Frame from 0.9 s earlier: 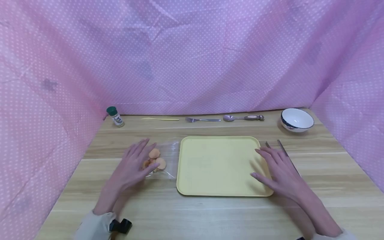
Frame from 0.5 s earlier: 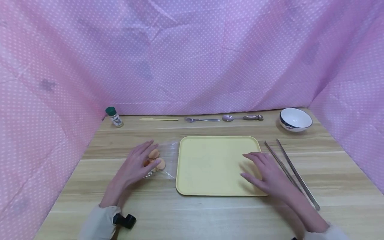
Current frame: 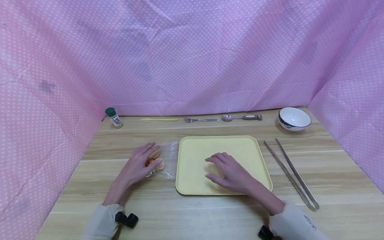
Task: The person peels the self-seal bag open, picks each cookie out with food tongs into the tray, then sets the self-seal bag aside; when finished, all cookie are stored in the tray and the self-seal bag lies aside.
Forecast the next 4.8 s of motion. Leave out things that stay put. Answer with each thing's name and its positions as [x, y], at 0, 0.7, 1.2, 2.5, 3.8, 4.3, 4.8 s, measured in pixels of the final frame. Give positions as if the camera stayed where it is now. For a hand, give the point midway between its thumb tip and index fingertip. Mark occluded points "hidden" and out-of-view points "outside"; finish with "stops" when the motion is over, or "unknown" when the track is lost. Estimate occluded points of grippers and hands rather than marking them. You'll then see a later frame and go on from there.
right hand: [205, 170] [176, 172] [167, 175] [169, 175] [178, 174] stops

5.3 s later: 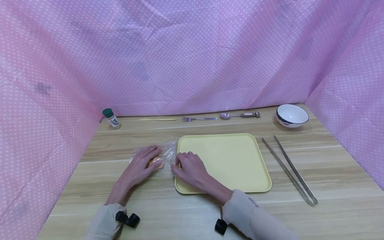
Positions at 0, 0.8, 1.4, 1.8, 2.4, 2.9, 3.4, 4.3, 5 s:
right hand: [173, 167] [175, 165] [179, 166] [180, 168] [180, 167] [175, 163] [171, 160] [176, 158] [180, 160]

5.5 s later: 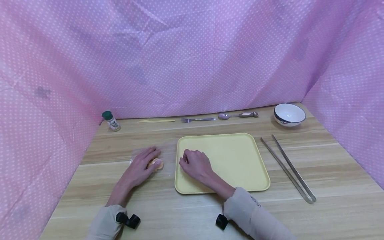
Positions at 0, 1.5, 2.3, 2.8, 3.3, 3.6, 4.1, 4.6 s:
right hand: [183, 163] [211, 157] [259, 157] [277, 158] [286, 163] [288, 165] stops

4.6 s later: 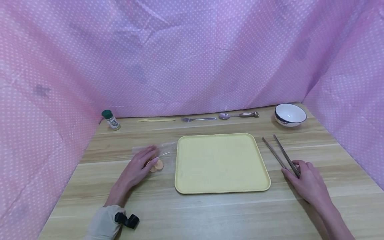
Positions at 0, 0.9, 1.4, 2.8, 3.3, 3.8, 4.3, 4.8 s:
long metal food tongs: [290, 169] [289, 169] [288, 166] [263, 158] [251, 160] [235, 160] [225, 161] [215, 161]
right hand: [290, 167] [292, 170] [291, 166] [265, 160] [251, 160] [235, 162] [224, 164] [214, 164]

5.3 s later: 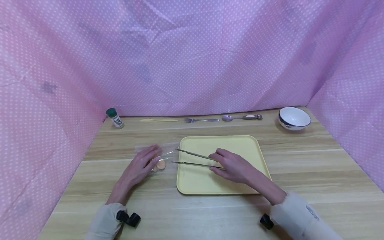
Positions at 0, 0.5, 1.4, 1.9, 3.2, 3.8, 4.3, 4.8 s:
long metal food tongs: [211, 163] [208, 162] [200, 161] [198, 161] [195, 162] [195, 162] [198, 163] [201, 162]
right hand: [209, 165] [205, 164] [196, 163] [195, 164] [193, 165] [193, 165] [196, 168] [199, 166]

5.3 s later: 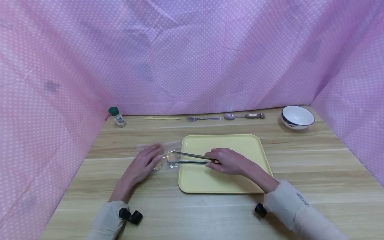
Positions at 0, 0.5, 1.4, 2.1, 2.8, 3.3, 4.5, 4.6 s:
long metal food tongs: [207, 161] [213, 160] [224, 157] [230, 153] [228, 152] [227, 153] [220, 158] [220, 158]
small round cookie: [171, 157] [176, 154] [188, 148] [196, 144] stops
right hand: [205, 165] [211, 164] [222, 159] [228, 157] [226, 155] [225, 156] [220, 160] [219, 160]

